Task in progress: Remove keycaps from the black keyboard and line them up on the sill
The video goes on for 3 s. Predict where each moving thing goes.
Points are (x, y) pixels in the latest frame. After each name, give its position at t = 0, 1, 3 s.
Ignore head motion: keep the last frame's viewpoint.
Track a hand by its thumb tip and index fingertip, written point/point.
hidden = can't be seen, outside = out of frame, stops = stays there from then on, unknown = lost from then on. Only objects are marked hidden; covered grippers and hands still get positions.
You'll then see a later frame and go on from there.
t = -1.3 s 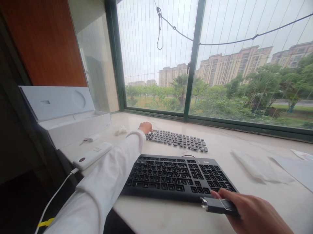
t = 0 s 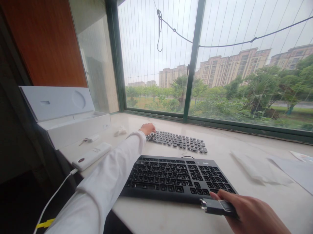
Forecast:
dark grey keycap puller: (219, 207) (219, 201) (144, 142)
left hand: (156, 132)/(155, 132) (155, 131)/(154, 132) (126, 170)/(128, 164)
right hand: (217, 198)/(214, 200) (222, 196)/(215, 195) (138, 139)/(136, 150)

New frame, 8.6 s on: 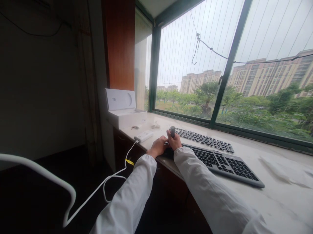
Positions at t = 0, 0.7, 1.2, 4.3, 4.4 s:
dark grey keycap puller: (173, 133) (174, 133) (175, 133) hidden (232, 183)

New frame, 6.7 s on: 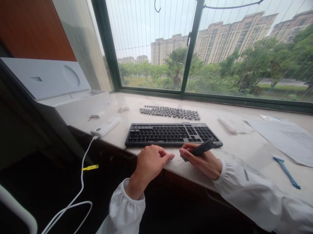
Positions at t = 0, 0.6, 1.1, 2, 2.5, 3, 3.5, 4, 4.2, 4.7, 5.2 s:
dark grey keycap puller: (200, 150) (195, 144) (193, 144) (193, 147) (193, 145) (194, 144) (198, 140) (202, 138) (202, 140) (201, 142) (201, 142)
small black keycap: hidden hidden hidden hidden hidden hidden (177, 161) (182, 161) (171, 148) (159, 145) (158, 147)
left hand: (174, 155)/(168, 159) (173, 154)/(168, 159) (173, 154)/(168, 158) (172, 156)/(166, 160) (171, 156)/(165, 160) (164, 154)/(159, 158) (179, 163)/(176, 160) (185, 164)/(183, 159) (172, 150)/(172, 148) (158, 148)/(159, 145) (157, 149)/(157, 148)
right hand: (180, 153)/(182, 157) (179, 152)/(185, 153) (178, 151)/(185, 153) (177, 155)/(182, 156) (177, 153)/(184, 156) (178, 150)/(186, 155) (184, 141)/(187, 148) (186, 138)/(190, 145) (186, 139)/(190, 147) (184, 144)/(189, 150) (184, 144)/(189, 151)

